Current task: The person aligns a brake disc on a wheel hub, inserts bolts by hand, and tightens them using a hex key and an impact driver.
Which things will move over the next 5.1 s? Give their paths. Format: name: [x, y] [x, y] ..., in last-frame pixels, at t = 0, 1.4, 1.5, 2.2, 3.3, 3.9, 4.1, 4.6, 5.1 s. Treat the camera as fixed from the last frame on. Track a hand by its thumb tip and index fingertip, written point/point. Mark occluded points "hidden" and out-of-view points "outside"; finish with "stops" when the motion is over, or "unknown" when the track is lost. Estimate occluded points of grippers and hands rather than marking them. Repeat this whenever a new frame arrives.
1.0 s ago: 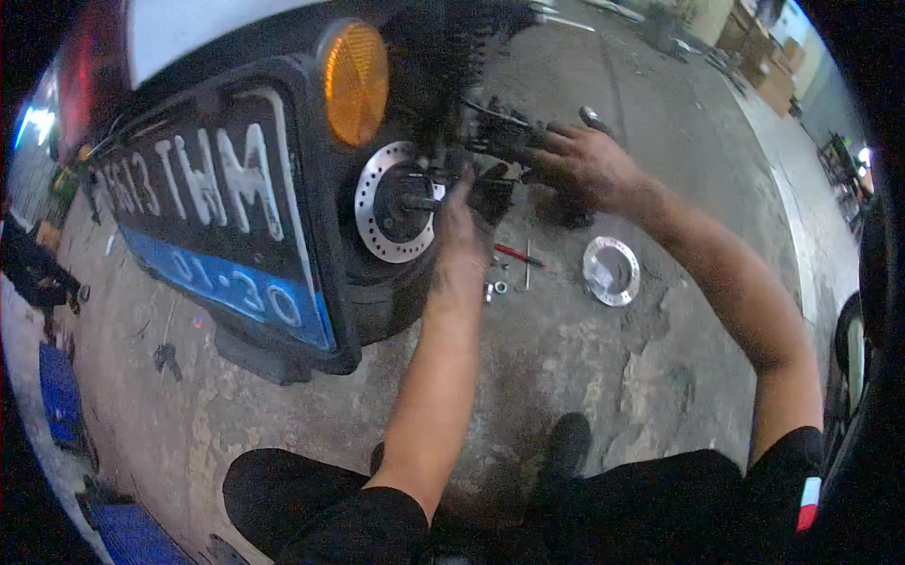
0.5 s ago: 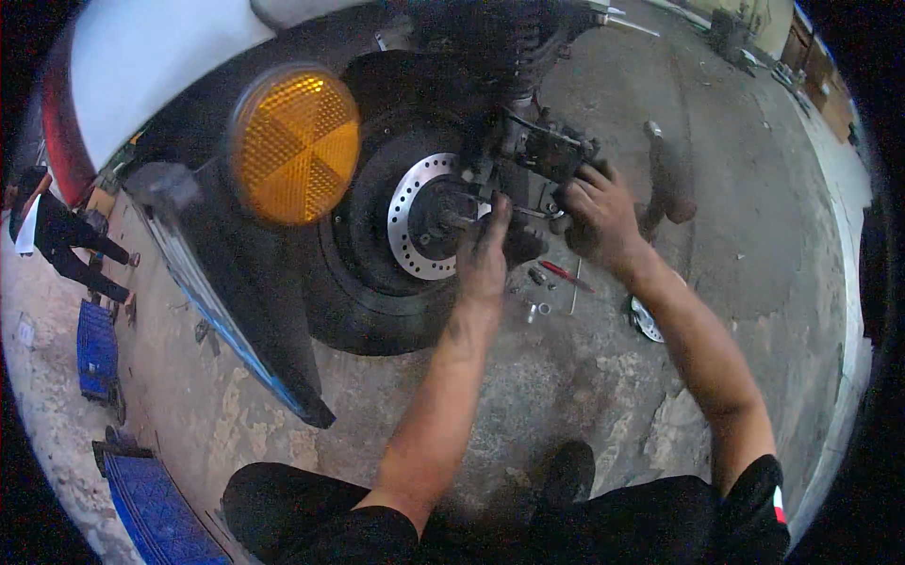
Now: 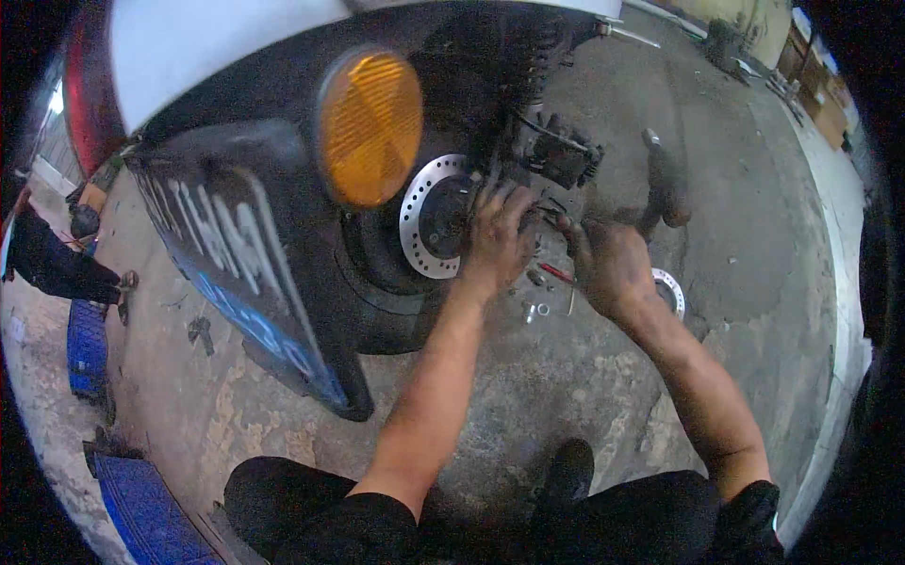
metal hex key: [546, 212] [570, 216] [592, 229] hidden [502, 288] [511, 260] [489, 272] [471, 280] [480, 279]
left hand: [533, 212]/[527, 195] [544, 218]/[546, 197] [577, 252]/[577, 231] [518, 270]/[498, 225] [515, 295]/[514, 272] [517, 285]/[514, 279] [492, 293]/[491, 292] [478, 298]/[482, 320] [499, 297]/[492, 313]
right hand: [563, 223]/[574, 228] [601, 200]/[586, 211] [610, 186]/[600, 198] [498, 233]/[501, 222] [497, 239]/[504, 223] [529, 228]/[550, 204] [500, 222]/[535, 223] [500, 224]/[532, 228] [504, 229]/[536, 230]

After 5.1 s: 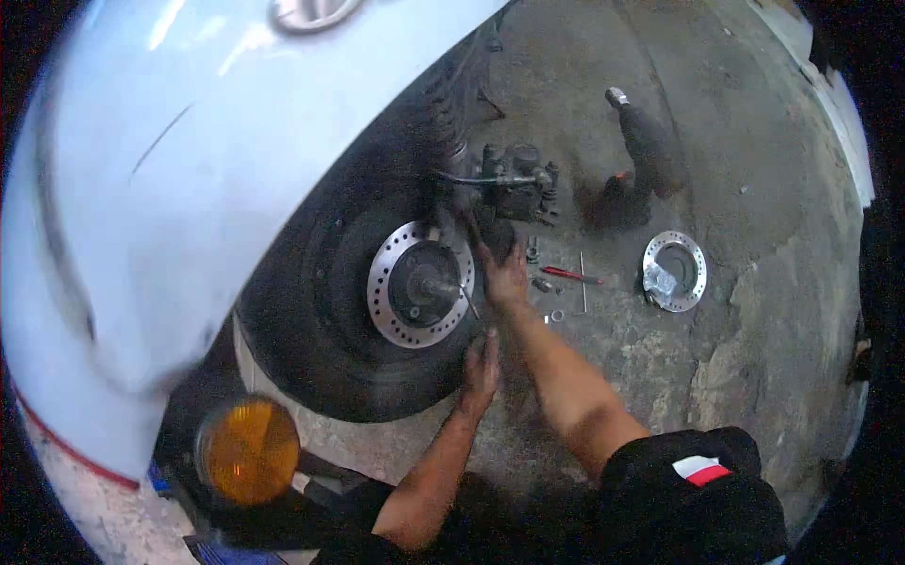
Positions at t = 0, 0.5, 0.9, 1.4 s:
left hand: [494, 324]/[496, 333] [495, 302]/[479, 285] [512, 301]/[498, 277] [464, 313]/[429, 290]
right hand: [481, 246]/[516, 231] [453, 282]/[461, 268] [465, 297]/[466, 282] [423, 313]/[419, 294]

